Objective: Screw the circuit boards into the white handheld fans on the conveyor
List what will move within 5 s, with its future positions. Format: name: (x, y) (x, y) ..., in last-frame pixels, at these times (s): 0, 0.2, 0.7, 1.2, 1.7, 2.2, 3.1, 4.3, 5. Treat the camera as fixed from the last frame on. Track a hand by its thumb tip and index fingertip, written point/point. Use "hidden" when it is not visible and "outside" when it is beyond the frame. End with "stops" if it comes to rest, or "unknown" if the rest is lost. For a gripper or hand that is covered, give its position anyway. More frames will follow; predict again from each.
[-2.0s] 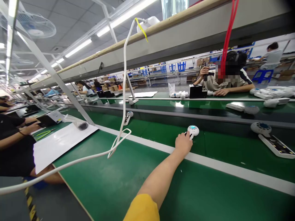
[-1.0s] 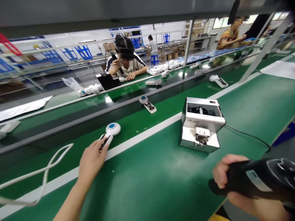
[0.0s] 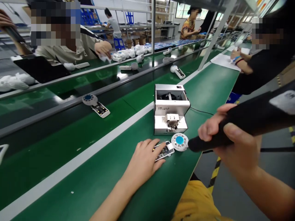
white handheld fan: (171, 147) (170, 148) (176, 145) (174, 147) (171, 145) (175, 144) (169, 148) (160, 151) (172, 148)
black electric screwdriver: (251, 120) (250, 104) (226, 86) (222, 110) (205, 112) (224, 95) (225, 138) (183, 116) (217, 97)
left hand: (162, 160)/(165, 146) (157, 161)/(161, 150) (165, 158)/(169, 149) (165, 159)/(169, 150) (165, 158)/(169, 149) (164, 159)/(168, 150) (166, 161)/(170, 151) (163, 161)/(159, 141) (161, 161)/(159, 140)
right hand: (218, 125)/(221, 114) (212, 107)/(221, 98) (187, 98)/(195, 95) (188, 121)/(194, 114) (178, 125)/(184, 117) (192, 100)/(202, 94) (188, 145)/(193, 136) (156, 131)/(162, 122) (191, 101)/(199, 95)

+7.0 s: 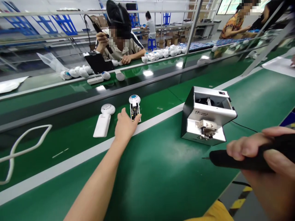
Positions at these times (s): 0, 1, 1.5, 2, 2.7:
white handheld fan: (135, 107) (217, 156) (215, 159) (213, 156) (222, 156)
black electric screwdriver: (260, 157) outside outside outside outside
left hand: (137, 115)/(123, 109) (195, 167)/(201, 153) (192, 167)/(197, 152) (193, 168)/(197, 153) (192, 165)/(195, 152)
right hand: (257, 147)/(269, 134) (249, 109)/(263, 105) (244, 140)/(253, 131) (247, 139)/(256, 131) outside

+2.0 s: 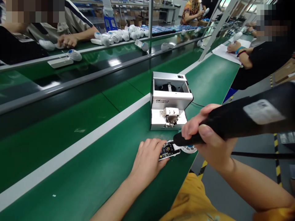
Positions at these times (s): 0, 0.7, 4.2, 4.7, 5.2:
white handheld fan: (174, 149) (179, 147) (158, 163) (167, 154) (177, 159)
black electric screwdriver: (244, 118) (265, 121) hidden (197, 115) (197, 115)
thin black hand tool: hidden hidden (184, 78) (171, 162) (169, 148)
left hand: (166, 158)/(168, 143) (165, 156)/(166, 143) (148, 158)/(149, 149) (146, 156)/(146, 149) (151, 166)/(152, 154)
right hand: (199, 125)/(206, 115) (264, 110)/(269, 101) (200, 89)/(191, 97) (173, 165)/(167, 165) (172, 150)/(167, 151)

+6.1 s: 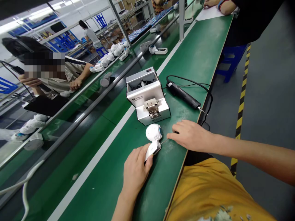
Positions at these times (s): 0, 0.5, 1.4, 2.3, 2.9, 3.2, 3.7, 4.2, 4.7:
thin black hand tool: (168, 138) hidden hidden hidden (162, 155) (162, 153) (163, 150) (164, 146) (164, 147)
left hand: (151, 154)/(151, 146) (156, 154)/(153, 145) (154, 155)/(157, 146) (154, 159)/(154, 147) (153, 159)/(154, 149) (155, 157)/(154, 149) (155, 156)/(153, 148) (154, 153)/(151, 146) (154, 154)/(152, 146)
right hand: (174, 136)/(171, 137) (159, 150)/(166, 147) (160, 152)/(169, 150) (165, 152)/(170, 154) (167, 154)/(172, 155) (167, 151)/(170, 153) (170, 149)/(170, 153) (168, 146)/(173, 148) (166, 141)/(172, 146)

